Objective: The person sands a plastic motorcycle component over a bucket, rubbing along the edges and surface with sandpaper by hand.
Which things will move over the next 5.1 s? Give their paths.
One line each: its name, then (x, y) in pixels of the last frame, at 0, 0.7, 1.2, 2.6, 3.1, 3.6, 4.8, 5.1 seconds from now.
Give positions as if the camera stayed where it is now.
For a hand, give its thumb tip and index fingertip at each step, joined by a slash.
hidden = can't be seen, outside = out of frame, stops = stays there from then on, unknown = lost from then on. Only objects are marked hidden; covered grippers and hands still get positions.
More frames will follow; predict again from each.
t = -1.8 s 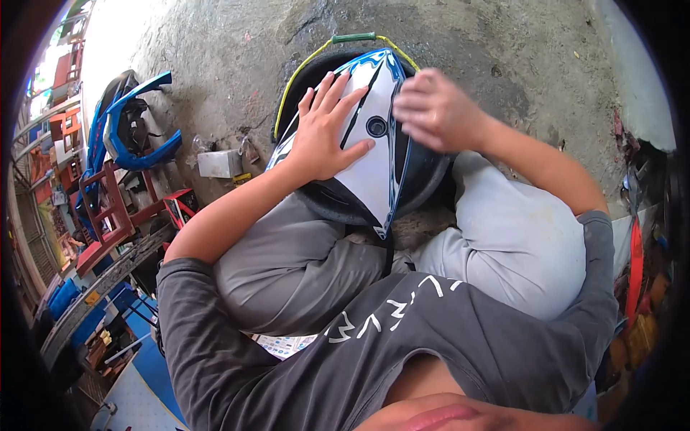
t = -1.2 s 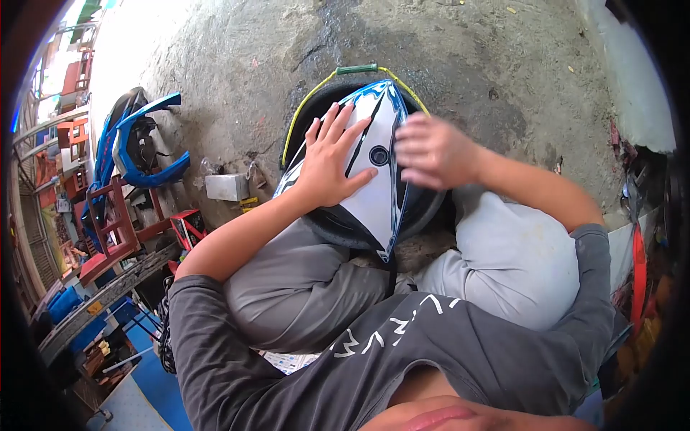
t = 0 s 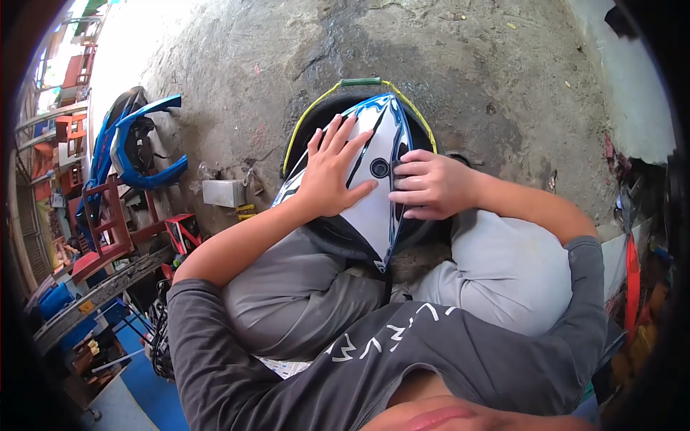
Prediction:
small dark piece of sandpaper: (402, 154) (399, 135) (400, 156) (402, 127) (398, 159) (396, 141) (403, 141) (403, 142)
right hand: (409, 214)/(392, 199) (408, 181)/(393, 154) (409, 215)/(387, 191) (409, 165)/(404, 139) (405, 197)/(394, 177) (405, 179)/(389, 154) (414, 159)/(402, 133) (414, 166)/(402, 140)

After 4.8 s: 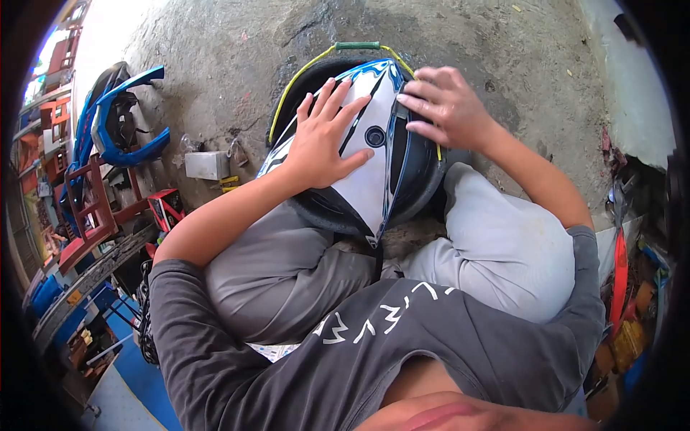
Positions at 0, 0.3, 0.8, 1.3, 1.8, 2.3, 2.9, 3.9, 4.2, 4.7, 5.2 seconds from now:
small dark piece of sandpaper: (402, 110) (402, 111) (400, 125) (398, 129) (401, 115) (398, 127) (397, 133) (398, 135) (398, 126) (400, 107) (401, 127)
right hand: (413, 129)/(402, 101) (413, 136)/(401, 108) (414, 148)/(400, 126) (410, 163)/(397, 137) (415, 143)/(401, 113) (408, 168)/(399, 146) (405, 170)/(396, 149) (404, 167)/(399, 148) (403, 175)/(398, 157) (409, 124)/(404, 107) (406, 159)/(409, 145)

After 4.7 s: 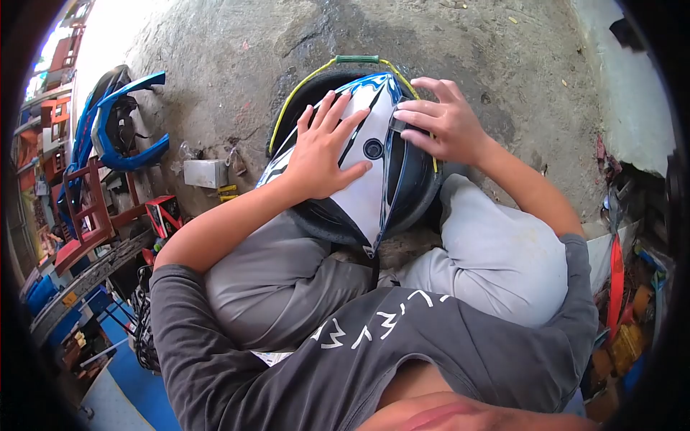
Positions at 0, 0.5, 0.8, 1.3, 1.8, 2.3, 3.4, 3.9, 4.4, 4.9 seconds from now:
small dark piece of sandpaper: (398, 121) (398, 140) (397, 134) (397, 139) (400, 139) (396, 142) (396, 126) (393, 142) (395, 138) (397, 137)
right hand: (406, 137)/(402, 121) (403, 171)/(406, 158) (404, 160)/(402, 146) (397, 168)/(398, 153) (401, 162)/(397, 148) (396, 172)/(395, 162) (398, 148)/(394, 132) (394, 167)/(389, 155) (397, 158)/(391, 145) (397, 163)/(392, 142)

